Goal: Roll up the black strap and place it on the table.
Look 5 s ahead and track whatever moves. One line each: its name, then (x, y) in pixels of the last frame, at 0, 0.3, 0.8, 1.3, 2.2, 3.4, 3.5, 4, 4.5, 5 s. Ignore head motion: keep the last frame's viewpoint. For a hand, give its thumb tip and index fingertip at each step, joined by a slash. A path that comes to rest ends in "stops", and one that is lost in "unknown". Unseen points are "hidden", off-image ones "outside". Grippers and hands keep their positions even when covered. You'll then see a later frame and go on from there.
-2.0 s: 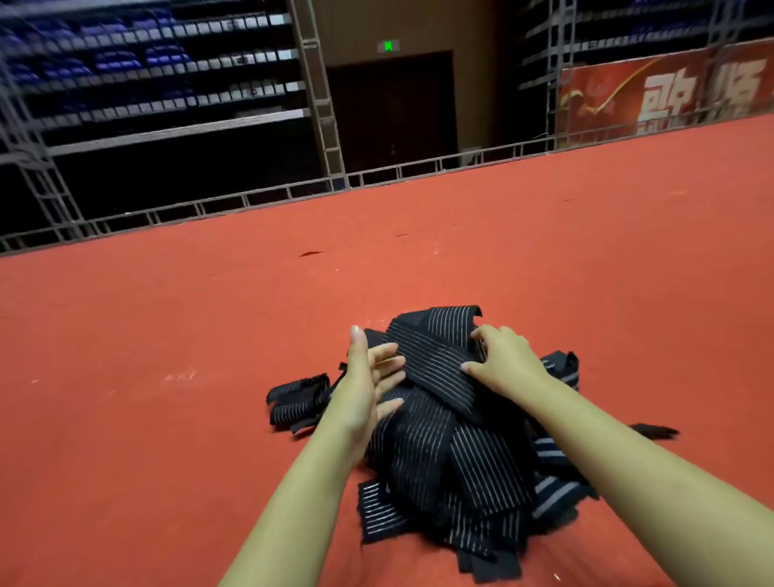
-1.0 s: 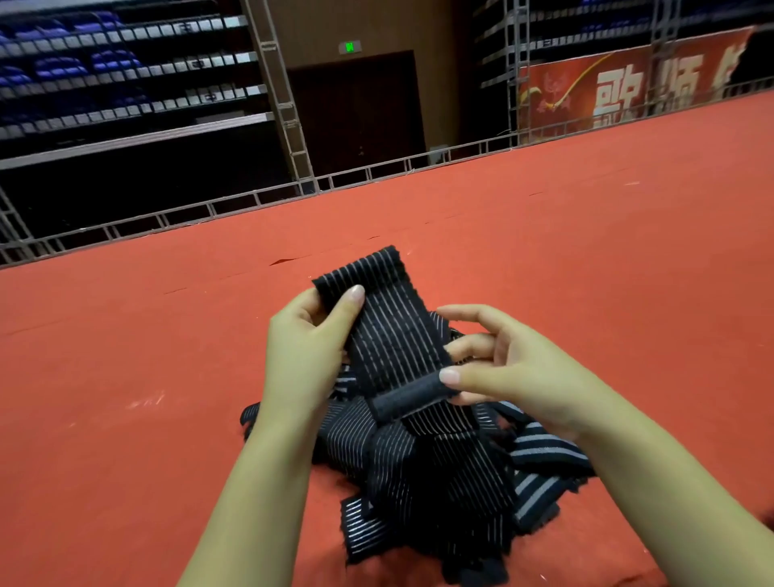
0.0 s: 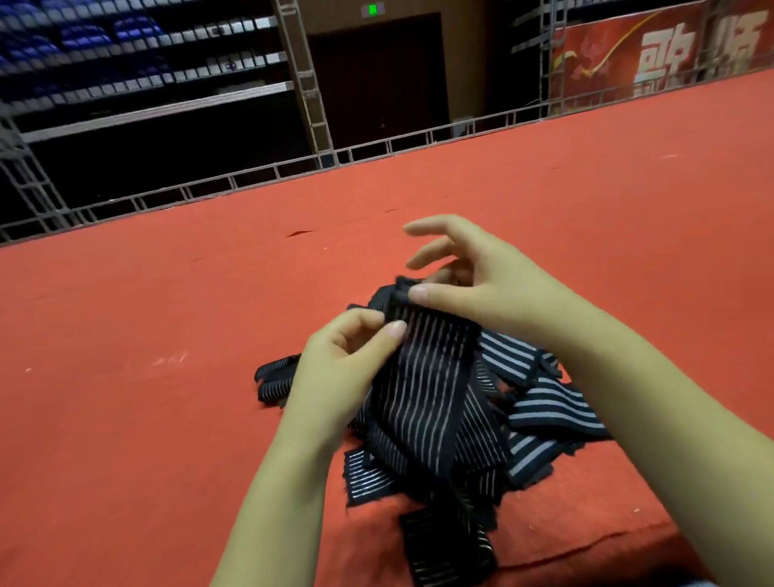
black pinstriped strap: (426, 399) (396, 386) (397, 441) (393, 431) (371, 390) (284, 354) (287, 353) (301, 386) (400, 381) (384, 390)
black pinstriped strap: (411, 291) (411, 291) (411, 291) (430, 310) (373, 284) (391, 272) (402, 267) (487, 295) (444, 267) (430, 290)
left hand: (400, 323)/(400, 332) (327, 271)/(324, 267) (318, 297)/(309, 231) (360, 338)/(367, 297) (325, 273)/(339, 281) (228, 232)/(209, 219) (245, 235)/(232, 221) (259, 283)/(266, 267) (416, 299)/(419, 294) (391, 297)/(395, 299)
right hand: (403, 288)/(400, 225) (402, 426)/(396, 398) (412, 443)/(411, 446) (441, 288)/(453, 286) (411, 276)/(424, 269) (460, 272)/(458, 274) (465, 258)/(464, 261) (536, 248)/(544, 247) (486, 244)/(493, 230) (494, 264)/(501, 263)

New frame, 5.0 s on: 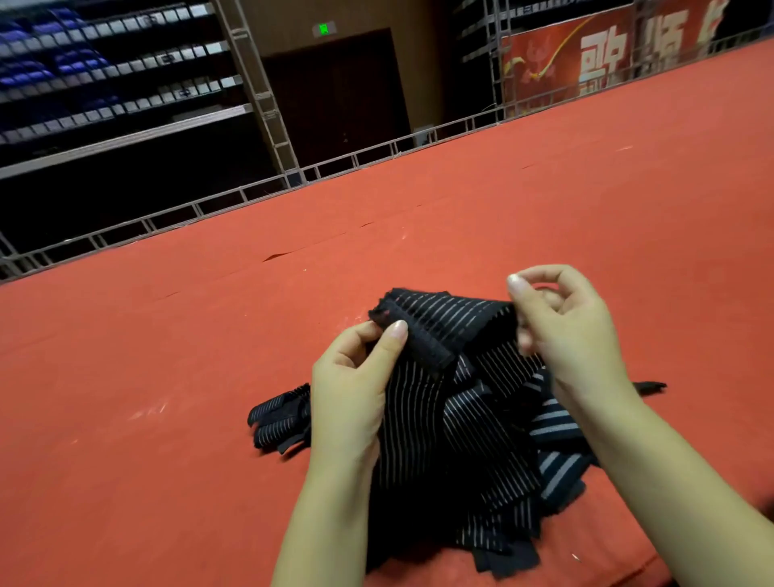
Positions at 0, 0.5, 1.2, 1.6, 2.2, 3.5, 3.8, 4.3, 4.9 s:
black pinstriped strap: (409, 436) (397, 439) (394, 415) (445, 416) (447, 416) (380, 319) (376, 324) (377, 328) (422, 472)
black pinstriped strap: (460, 324) (435, 361) (470, 376) (449, 379) (449, 386) hidden hidden hidden hidden
left hand: (402, 328)/(408, 330) (407, 333)/(410, 345) (374, 337)/(348, 300) unknown
right hand: (508, 281)/(517, 280) (461, 364)/(420, 339) (473, 320)/(466, 329) (460, 322)/(456, 318) (457, 323)/(457, 317) (436, 361)/(421, 360) (411, 377)/(438, 395) (385, 305)/(385, 277) (425, 430)/(424, 429)

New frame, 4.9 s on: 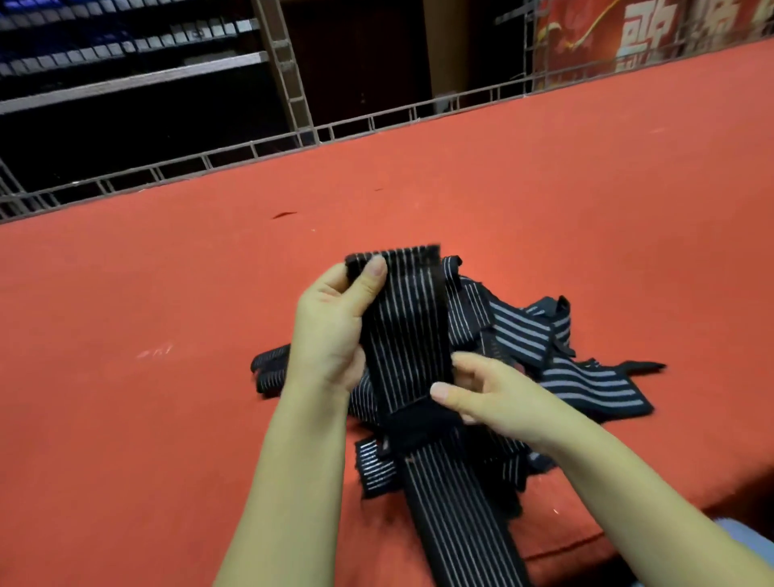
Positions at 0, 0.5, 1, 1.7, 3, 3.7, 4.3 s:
black pinstriped strap: (421, 418) (429, 438) (428, 434) (430, 423) (443, 415) stops
left hand: (384, 263)/(390, 266) (414, 345)/(417, 324) (402, 344)/(407, 343) (405, 325)/(423, 327) (424, 337)/(436, 356) (391, 328)/(415, 366) (404, 330)/(420, 331)
right hand: (427, 381)/(426, 380) (433, 334)/(426, 340) (425, 340)/(422, 341) (431, 337)/(419, 324) (448, 336)/(445, 326) (442, 337)/(416, 333) (437, 347)/(420, 327)

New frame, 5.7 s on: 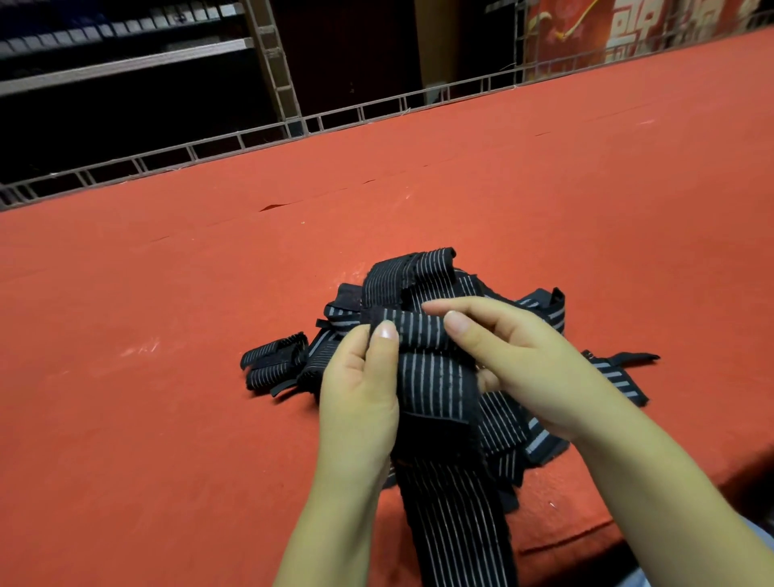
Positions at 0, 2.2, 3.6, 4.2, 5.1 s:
black pinstriped strap: (435, 405) (473, 401) (455, 405) (455, 390) (465, 398)
left hand: (401, 330)/(421, 348) (435, 337)/(449, 321) (414, 334)/(435, 329) (423, 319)/(438, 321) unknown
right hand: (444, 316)/(416, 311) (451, 316)/(445, 318) (453, 325)/(427, 309) (452, 341)/(428, 295) (463, 353)/(449, 308)

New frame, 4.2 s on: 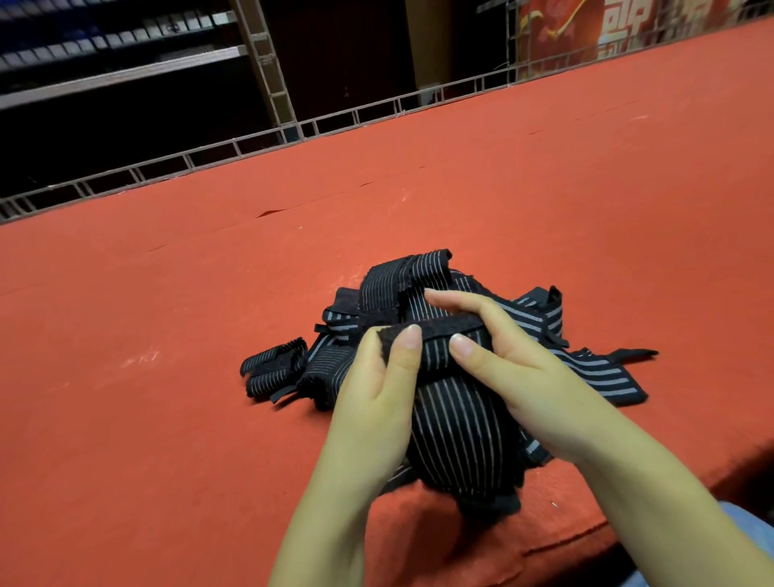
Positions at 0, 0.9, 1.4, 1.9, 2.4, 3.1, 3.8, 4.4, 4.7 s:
black pinstriped strap: (450, 393) (460, 401) (457, 396) (450, 395) (457, 377) (472, 373) (462, 372) (440, 379) (440, 375)
right hand: (446, 344)/(422, 299) (457, 356)/(441, 312) (455, 333)/(448, 285) (458, 355)/(436, 319) (486, 322)/(473, 280) (500, 312)/(490, 270) (480, 335)/(471, 298) (463, 381)/(453, 347) (478, 331)/(442, 309)

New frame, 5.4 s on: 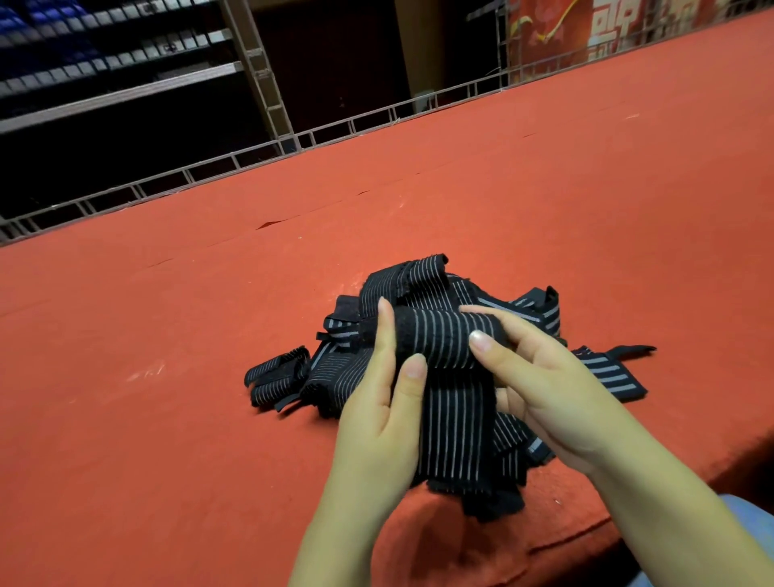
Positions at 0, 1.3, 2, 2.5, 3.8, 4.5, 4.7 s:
black pinstriped strap: (452, 369) (440, 373) (426, 362) (450, 366) (711, 312) (677, 317) (677, 317)
black pinstriped strap: (426, 288) (426, 288) (426, 288) (426, 288) (426, 288) (426, 288) (388, 323)
left hand: (415, 361)/(388, 298) (414, 362)/(408, 329) (415, 348)/(413, 334) (436, 393)/(423, 335) (650, 346)/(652, 327) (412, 370)/(409, 347) (389, 371)/(381, 350)
right hand: (460, 334)/(448, 315) (465, 341)/(440, 305) (441, 371)/(440, 303) (463, 372)/(452, 348) (680, 328)/(694, 305) (438, 341)/(442, 310) (438, 336)/(443, 332)

